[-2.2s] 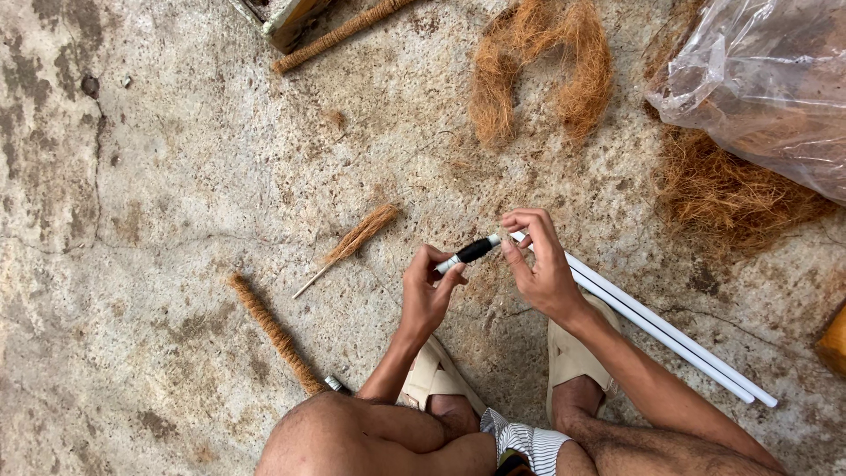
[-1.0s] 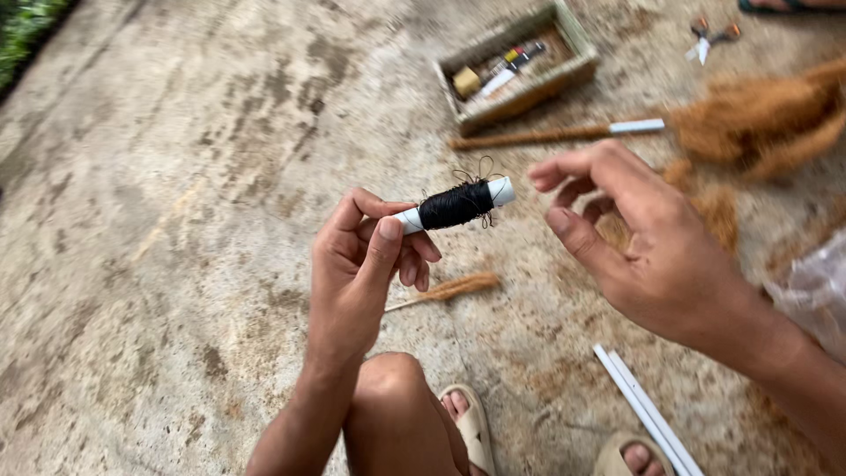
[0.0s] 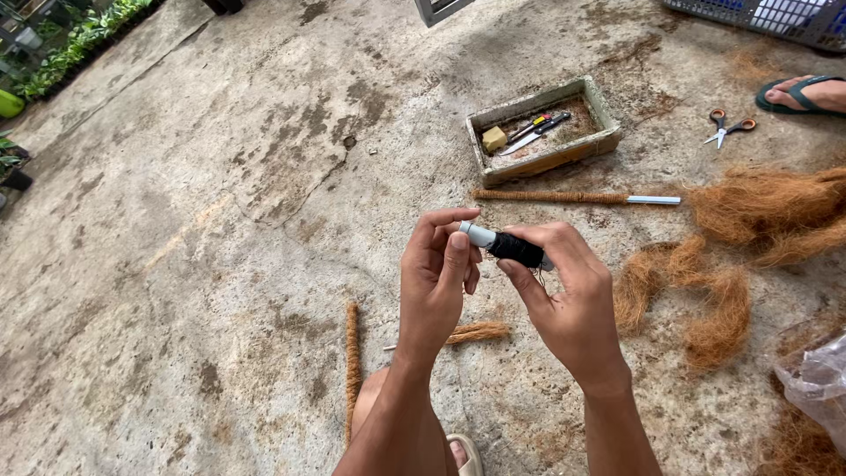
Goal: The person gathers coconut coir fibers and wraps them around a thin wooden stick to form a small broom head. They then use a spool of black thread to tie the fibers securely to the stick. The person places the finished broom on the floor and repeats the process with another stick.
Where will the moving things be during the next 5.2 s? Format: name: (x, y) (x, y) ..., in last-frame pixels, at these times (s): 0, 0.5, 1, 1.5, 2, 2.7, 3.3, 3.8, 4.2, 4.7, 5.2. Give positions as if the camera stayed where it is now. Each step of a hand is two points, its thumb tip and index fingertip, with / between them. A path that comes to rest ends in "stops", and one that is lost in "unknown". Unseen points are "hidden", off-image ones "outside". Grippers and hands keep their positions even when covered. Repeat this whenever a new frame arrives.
black thread spool on white tube: (510, 247) (489, 251) (476, 255) (487, 252) (490, 254) (478, 247) (467, 253) (489, 254) (484, 265) (486, 257) (470, 248)
left hand: (460, 234)/(475, 220) (467, 248)/(480, 235) (440, 245)/(448, 232) (455, 248)/(459, 244) (451, 250)/(455, 222) (458, 253)/(446, 231) (431, 239)/(423, 233) (454, 251)/(457, 235) (460, 252)/(457, 244) (464, 253)/(452, 254) (439, 248)/(430, 256)
right hand: (500, 264)/(510, 237) (489, 266)/(483, 243) (488, 268)/(475, 254) (503, 258)/(480, 252) (512, 254)/(478, 268) (480, 259)/(493, 255) (461, 281)/(481, 246) (489, 266)/(496, 251) (511, 265)/(517, 266) (481, 274)/(494, 260) (476, 271)/(492, 255)

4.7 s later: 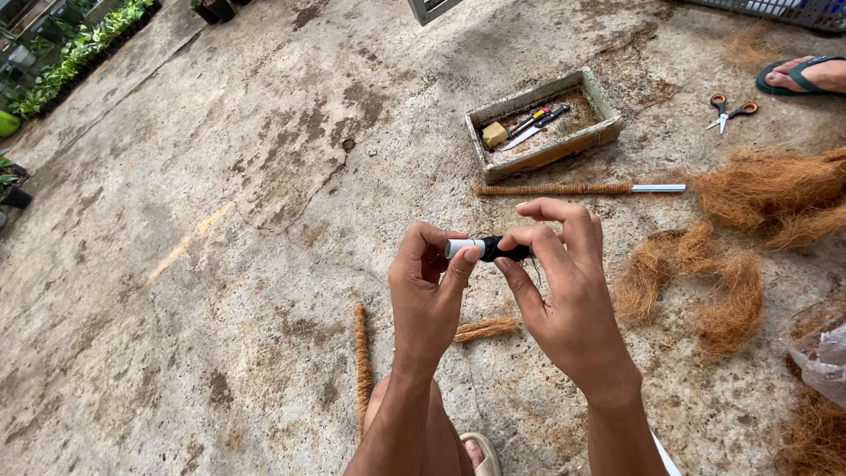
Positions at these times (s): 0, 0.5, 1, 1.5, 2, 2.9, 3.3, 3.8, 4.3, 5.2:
black thread spool on white tube: (497, 249) (480, 241) (491, 234) (497, 243) (487, 258) (519, 366) (525, 370) (529, 366) (532, 363) (526, 356)
left hand: (474, 246)/(462, 248) (450, 243)/(441, 251) (466, 244)/(452, 253) (463, 249)/(457, 256) (444, 257)/(432, 259) (478, 329)/(477, 304) (509, 352)/(506, 319) (528, 365)/(527, 324) (532, 356)/(529, 323) (589, 274)/(571, 276)
right hand: (493, 266)/(505, 251) (488, 263)/(503, 247) (483, 257)/(499, 247) (488, 258)/(505, 252) (473, 275)/(501, 230) (505, 372)/(516, 367) (514, 373)/(525, 364) (519, 359)/(527, 354) (530, 365)/(534, 342) (662, 214)/(661, 211)

